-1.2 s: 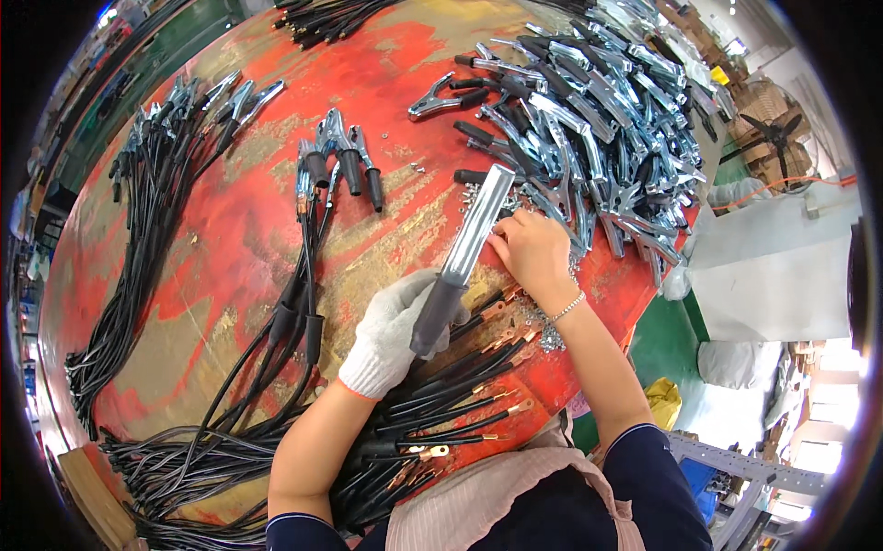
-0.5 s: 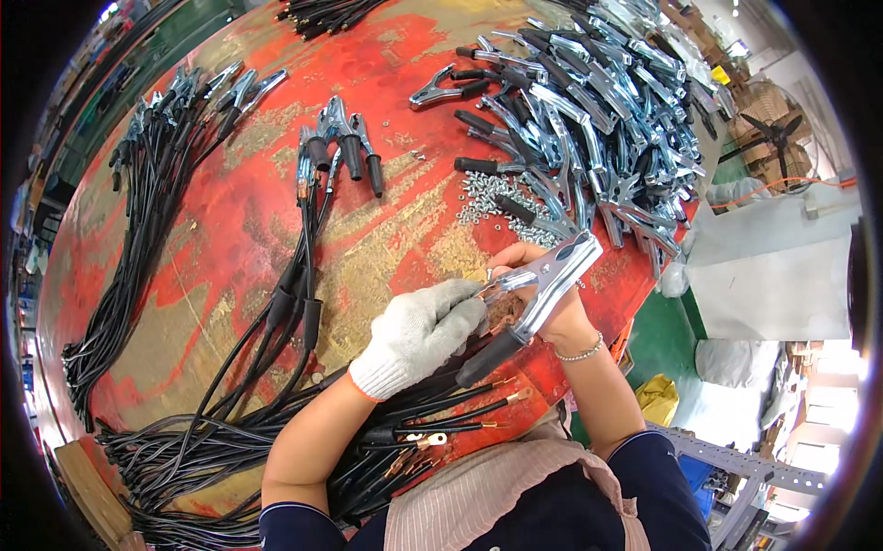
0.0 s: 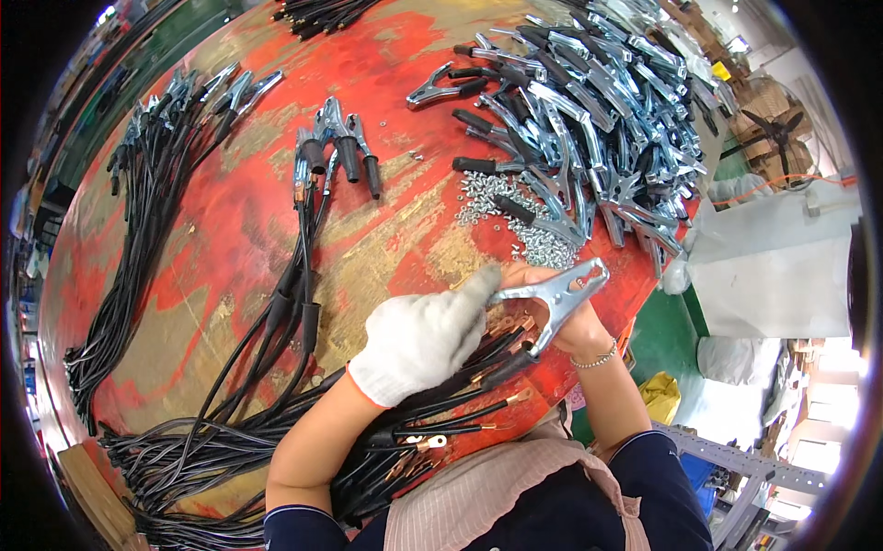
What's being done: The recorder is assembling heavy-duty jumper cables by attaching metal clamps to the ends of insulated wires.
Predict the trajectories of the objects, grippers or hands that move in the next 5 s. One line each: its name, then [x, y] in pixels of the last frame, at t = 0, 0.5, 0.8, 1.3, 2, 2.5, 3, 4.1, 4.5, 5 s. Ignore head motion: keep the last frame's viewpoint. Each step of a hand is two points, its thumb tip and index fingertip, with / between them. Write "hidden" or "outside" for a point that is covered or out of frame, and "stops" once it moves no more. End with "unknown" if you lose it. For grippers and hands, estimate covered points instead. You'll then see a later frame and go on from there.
metal clamp with black grip: [556, 298] [427, 216] [470, 234] [491, 240] [490, 242] [469, 238] [469, 234] [488, 224] [493, 240] [493, 239]
black cable with copper lug: [464, 282] [448, 272] [440, 265] [445, 271] hidden hidden hidden hidden [445, 267] [445, 266]
left hand: [470, 313]/[478, 277] [432, 255]/[440, 247] [444, 270]/[453, 254] [448, 283]/[450, 253] [446, 282]/[446, 254] [440, 278]/[443, 252] [440, 272]/[440, 248] [453, 264]/[453, 238] [450, 279]/[448, 248] [450, 280]/[452, 252]
right hand: [522, 291]/[504, 288] [500, 233]/[506, 228] [501, 235]/[508, 229] [462, 265]/[465, 252] [459, 271]/[464, 259] [450, 272]/[461, 258] [450, 273]/[455, 251] [466, 255]/[471, 238] [463, 267]/[464, 253] [461, 266]/[466, 252]

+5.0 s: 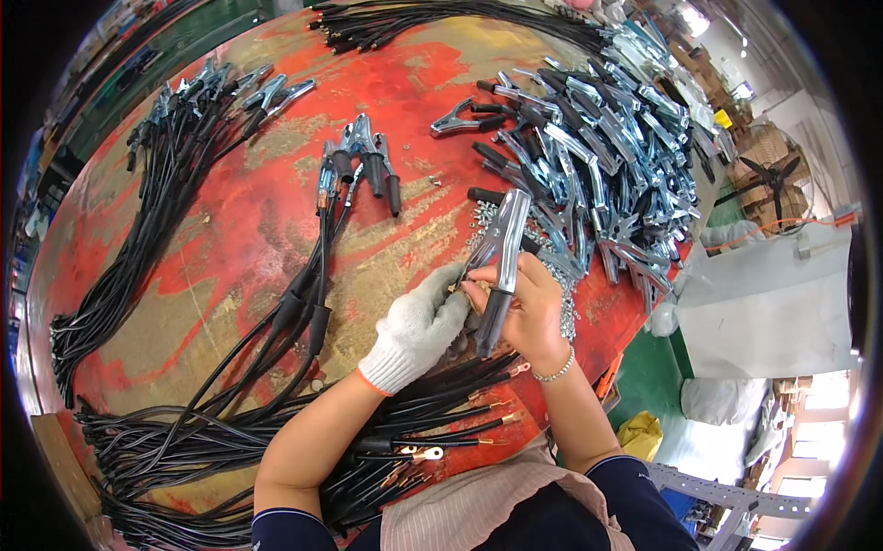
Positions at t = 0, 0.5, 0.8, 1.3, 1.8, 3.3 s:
metal clamp with black grip: [504, 264] [509, 266] [508, 267] [504, 264] [491, 256] [437, 236]
left hand: [459, 299]/[463, 274] [462, 298]/[465, 272] [461, 298]/[465, 275] [461, 298]/[461, 271] [461, 292]/[468, 278] [446, 284]/[444, 279]
right hand: [472, 287]/[480, 273] [472, 288]/[481, 273] [472, 287]/[481, 275] [475, 285]/[483, 274] [510, 283]/[515, 274] [617, 381]/[617, 377]

